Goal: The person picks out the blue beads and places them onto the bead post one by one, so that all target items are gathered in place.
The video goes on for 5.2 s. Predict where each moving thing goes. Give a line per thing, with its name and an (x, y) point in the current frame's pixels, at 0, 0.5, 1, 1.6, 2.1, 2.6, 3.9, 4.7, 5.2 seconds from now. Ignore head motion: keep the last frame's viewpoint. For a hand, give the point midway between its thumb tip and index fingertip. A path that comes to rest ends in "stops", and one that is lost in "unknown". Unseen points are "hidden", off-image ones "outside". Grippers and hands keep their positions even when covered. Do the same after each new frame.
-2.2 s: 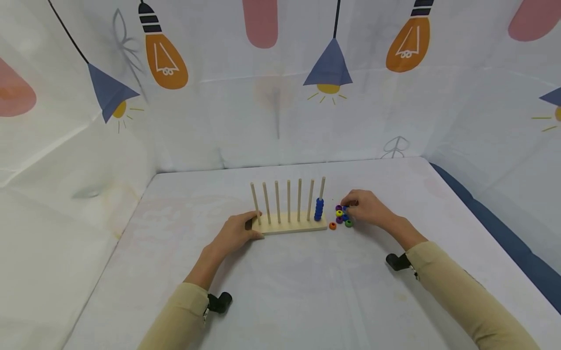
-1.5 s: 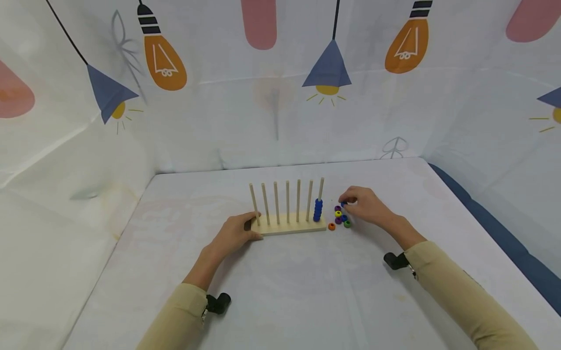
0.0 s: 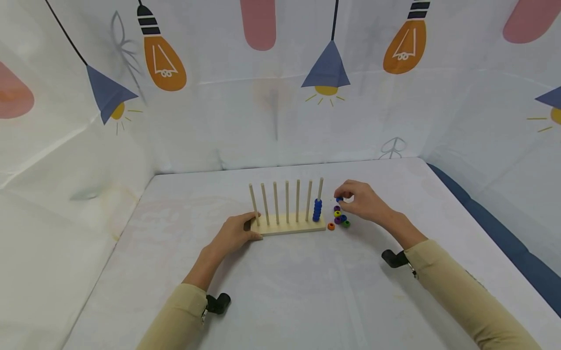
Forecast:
blue bead: (339, 199) (338, 196) (336, 191) (334, 185) (331, 180) (328, 176) (322, 177) (320, 185) (318, 191)
right hand: (339, 202) (338, 200) (335, 195) (334, 189) (331, 184) (328, 178) (321, 180) (320, 188) (319, 196)

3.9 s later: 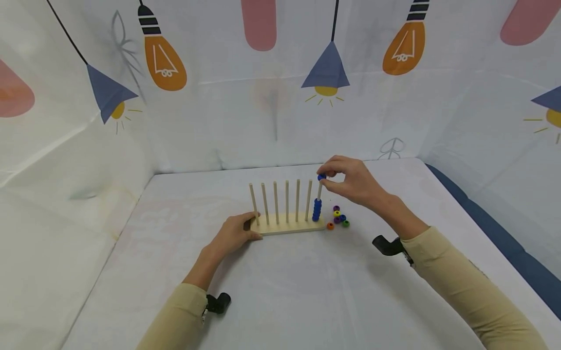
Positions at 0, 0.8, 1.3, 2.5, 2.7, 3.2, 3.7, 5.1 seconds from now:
blue bead: (322, 177) (320, 185) (318, 191) (318, 198) stops
right hand: (321, 180) (320, 188) (319, 195) (318, 202) (319, 202) (326, 205) (334, 211) (344, 218)

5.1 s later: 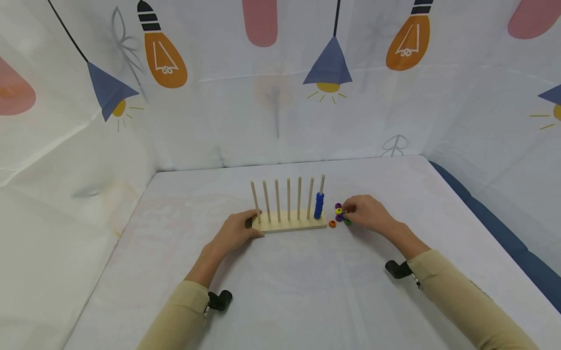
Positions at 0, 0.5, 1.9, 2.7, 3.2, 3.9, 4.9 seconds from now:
blue bead: (345, 215) (345, 215) (342, 207) (339, 199) (337, 192) (335, 184) (329, 172)
right hand: (347, 216) (347, 216) (345, 212) (340, 201) (338, 193) (335, 185) (330, 173)

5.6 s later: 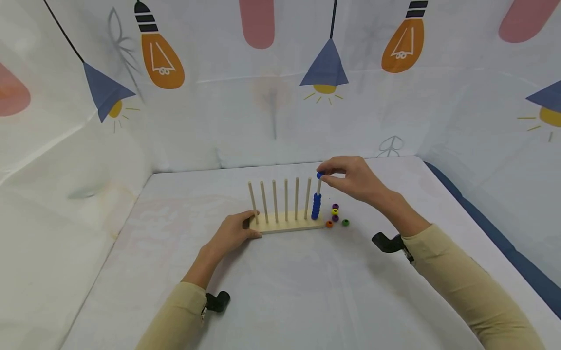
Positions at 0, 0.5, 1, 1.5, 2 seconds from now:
blue bead: (320, 175) (319, 181) (318, 188) (317, 192) hidden
right hand: (321, 177) (320, 183) (320, 190) (319, 194) unknown

